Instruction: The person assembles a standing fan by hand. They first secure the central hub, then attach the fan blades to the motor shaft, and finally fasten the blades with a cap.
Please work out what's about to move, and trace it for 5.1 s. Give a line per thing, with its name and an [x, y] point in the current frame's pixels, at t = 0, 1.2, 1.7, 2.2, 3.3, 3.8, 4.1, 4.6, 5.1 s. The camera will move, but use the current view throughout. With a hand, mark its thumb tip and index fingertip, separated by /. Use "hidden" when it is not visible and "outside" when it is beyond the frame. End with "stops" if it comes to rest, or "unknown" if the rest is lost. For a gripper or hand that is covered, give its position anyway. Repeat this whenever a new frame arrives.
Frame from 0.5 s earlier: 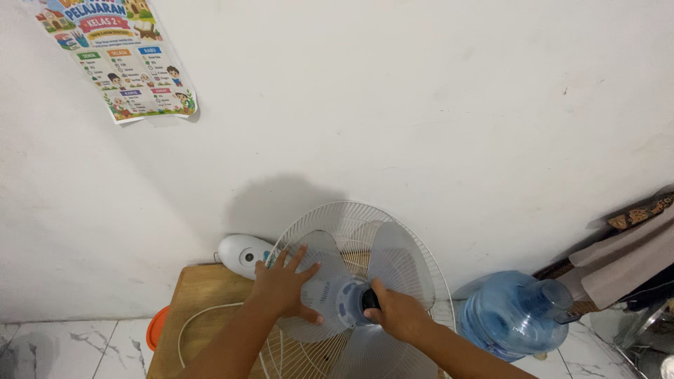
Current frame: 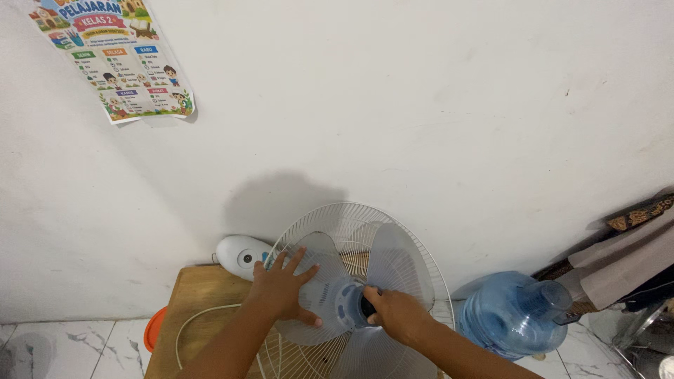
left hand: [318, 333]/[318, 267] [317, 334]/[317, 267] [317, 332]/[316, 266] [303, 326]/[291, 260] [301, 350]/[271, 277] stops
right hand: [368, 322]/[373, 302] [365, 317]/[367, 295] [364, 316]/[364, 291] [372, 328]/[371, 280] [371, 354]/[364, 296] stops

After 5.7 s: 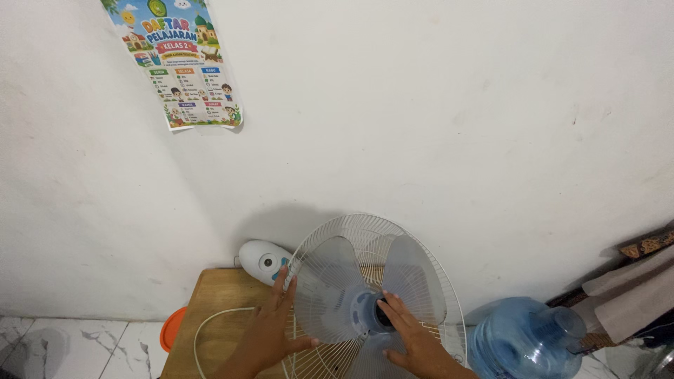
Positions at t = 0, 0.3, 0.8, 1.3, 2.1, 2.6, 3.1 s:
right hand: [385, 358]/[379, 304] [383, 358]/[378, 304] [384, 357]/[378, 304] [383, 357]/[378, 304] [383, 355]/[376, 301] [380, 331]/[376, 299] [376, 314]/[381, 298]

